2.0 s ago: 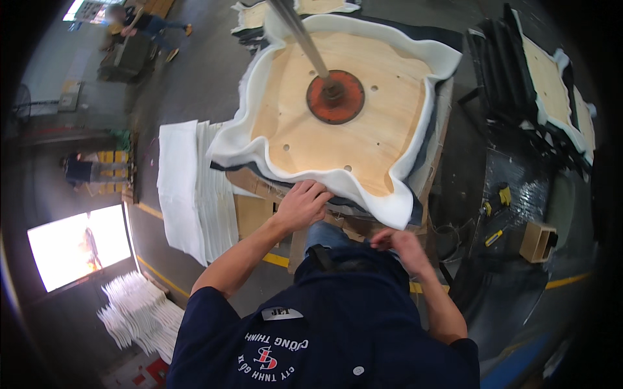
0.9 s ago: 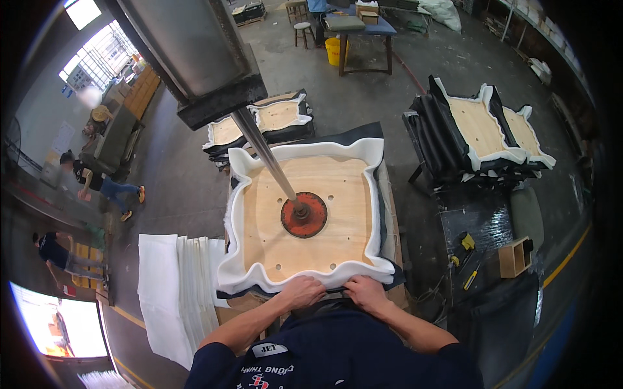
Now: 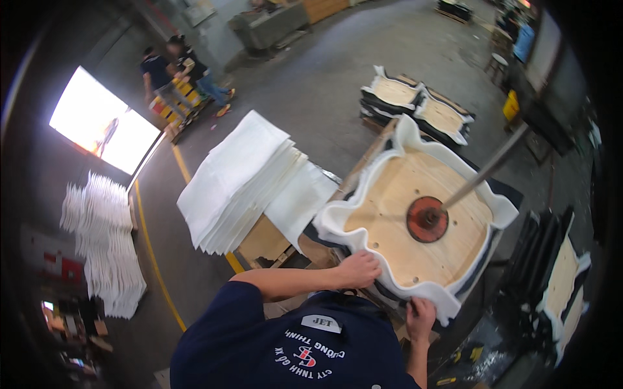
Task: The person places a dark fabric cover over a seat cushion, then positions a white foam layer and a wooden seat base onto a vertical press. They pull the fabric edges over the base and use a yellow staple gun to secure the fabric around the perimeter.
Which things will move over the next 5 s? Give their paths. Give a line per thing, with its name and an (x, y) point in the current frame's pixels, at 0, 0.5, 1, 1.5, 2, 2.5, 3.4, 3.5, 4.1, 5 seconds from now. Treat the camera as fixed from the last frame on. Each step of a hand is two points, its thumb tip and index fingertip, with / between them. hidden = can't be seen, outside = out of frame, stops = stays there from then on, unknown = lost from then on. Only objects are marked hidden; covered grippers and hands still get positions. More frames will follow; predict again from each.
wooden seat base with white foam and dark fabric cover: (419, 222) (421, 220) (422, 223) (424, 218) (424, 222) (427, 228) (435, 214) (432, 214) (422, 212) (423, 215)
left hand: (371, 280)/(372, 273) (379, 284)/(376, 278) (360, 273)/(363, 266) (356, 271)/(356, 266) (364, 275)/(362, 271) (409, 300)/(413, 299) (458, 276)/(456, 275) (458, 273)/(456, 273) (457, 262)/(453, 263) (464, 259)/(460, 261)
right hand: (407, 306)/(411, 299) (399, 296)/(401, 290) (381, 295)/(385, 287) (378, 281)/(378, 277) (382, 289)/(382, 285) (429, 353)/(432, 349) (428, 362)/(423, 361) (449, 358)/(446, 356) unknown

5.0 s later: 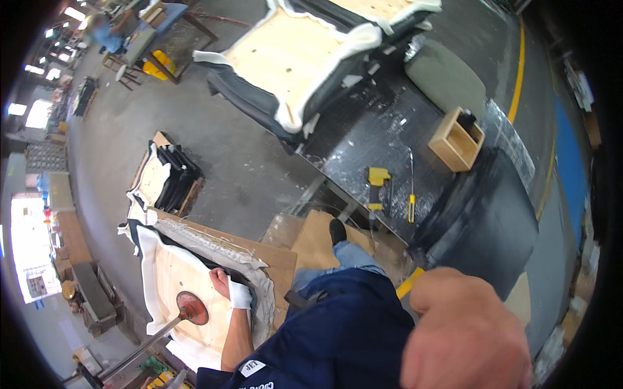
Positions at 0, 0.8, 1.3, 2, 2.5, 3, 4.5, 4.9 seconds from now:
wooden seat base with white foam and dark fabric cover: (193, 299) (191, 287) (196, 293) (196, 293) (196, 293) (196, 293) (205, 298) (205, 297)
yellow staple gun: (378, 185) (378, 185) (378, 185) (378, 185) (378, 185) (378, 185) (294, 296) (266, 305)
left hand: (223, 268)/(227, 269) (214, 262)/(213, 262) outside outside unknown

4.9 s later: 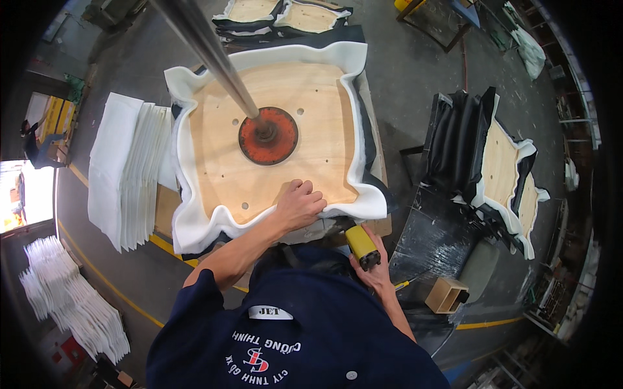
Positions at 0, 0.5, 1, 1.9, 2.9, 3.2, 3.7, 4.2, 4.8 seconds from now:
yellow staple gun: (362, 246) (343, 224) (329, 213) (347, 232) (339, 243) (324, 246) (321, 235) (323, 236) (340, 233)
left hand: (316, 211)/(315, 208) (323, 206)/(313, 189) (318, 200)/(314, 187) (276, 247)/(257, 216) (296, 231)/(286, 223) (294, 222)/(281, 215) (299, 215)/(287, 201) (300, 212)/(289, 198) (285, 210)/(280, 197)
right hand: (352, 256)/(363, 225) (337, 243)/(344, 207) (328, 228)/(331, 196) (342, 248)/(345, 215) (323, 253)/(337, 226) (309, 256)/(320, 226) (303, 244)/(303, 233) (304, 246)/(305, 230) (324, 246)/(326, 218)

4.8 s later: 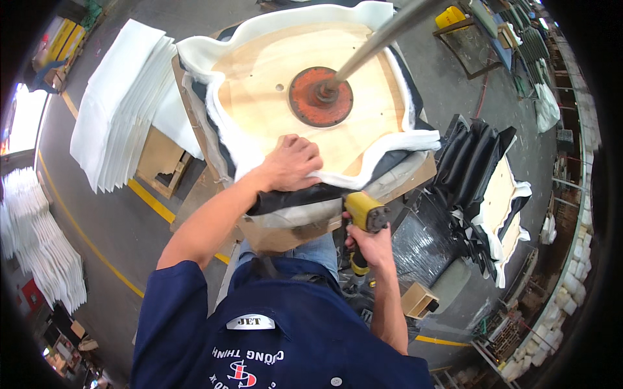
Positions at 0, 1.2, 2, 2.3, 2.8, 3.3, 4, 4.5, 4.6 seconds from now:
yellow staple gun: (365, 217) (378, 206) (369, 202) (377, 207) (381, 206) (368, 199) (370, 197) (377, 208) (375, 208)
left hand: (315, 180)/(314, 165) (349, 185)/(335, 177) (347, 180)/(337, 175) (351, 184)/(344, 172) (343, 193)/(330, 174) (339, 185)/(334, 176) (348, 177)/(335, 174) (339, 191)/(329, 179) (337, 187)/(331, 178)
right hand: (351, 226)/(357, 199) (363, 212)/(369, 190) (357, 209)/(362, 187) (362, 213)/(374, 185) (365, 213)/(378, 186) (355, 209)/(364, 181) (357, 205)/(355, 195) (360, 217)/(373, 187) (358, 218)/(371, 187)

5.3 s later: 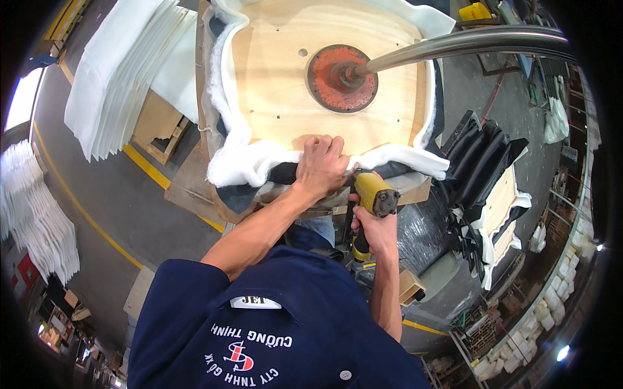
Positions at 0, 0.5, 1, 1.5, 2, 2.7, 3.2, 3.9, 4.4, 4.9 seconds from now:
yellow staple gun: (374, 199) (378, 209) (378, 202) (375, 192) (371, 193) (375, 203) (370, 193) (372, 198) (360, 196) (362, 198)
left hand: (354, 166)/(340, 161) (358, 178)/(346, 160) (347, 175)/(338, 162) (348, 168)/(336, 159) (350, 164)/(337, 159) (343, 175)/(335, 164) (346, 168)/(335, 160) (342, 172)/(334, 159) stops
right hand: (356, 209)/(372, 176) (360, 215)/(378, 185) (360, 213)/(376, 178) (360, 206)/(371, 171) (355, 202)/(368, 170) (358, 213)/(374, 178) (354, 205)/(368, 171) (354, 208)/(370, 174) (347, 205)/(358, 175) (344, 208)/(360, 176)

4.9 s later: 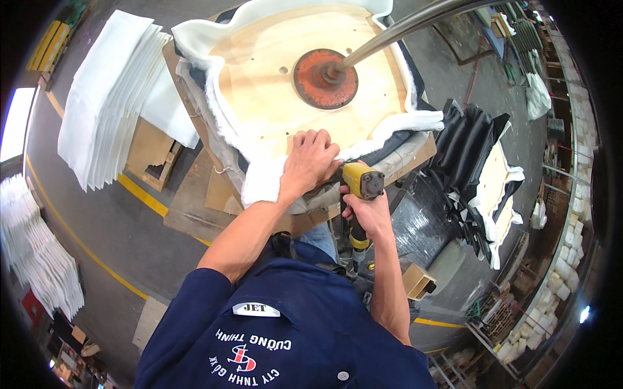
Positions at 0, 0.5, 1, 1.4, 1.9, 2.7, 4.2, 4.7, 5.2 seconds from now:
yellow staple gun: (362, 186) (362, 189) (357, 185) (348, 189) (356, 196) (365, 221) (383, 218) (389, 202) (386, 177)
left hand: (338, 162)/(333, 155) (333, 172)/(332, 132) (331, 174)/(334, 133) (326, 175)/(334, 133) (327, 177)/(335, 133) (330, 171)/(334, 132) (345, 172)/(348, 162) (351, 169)/(345, 155) (356, 162)/(348, 145)
right hand: (347, 198)/(357, 166) (346, 200)/(358, 167) (343, 197)/(353, 166) (334, 202)/(348, 168) (338, 207)/(353, 173) (348, 231)/(368, 197) (371, 230)/(388, 199) (378, 211)/(389, 177) (374, 191)/(379, 159)

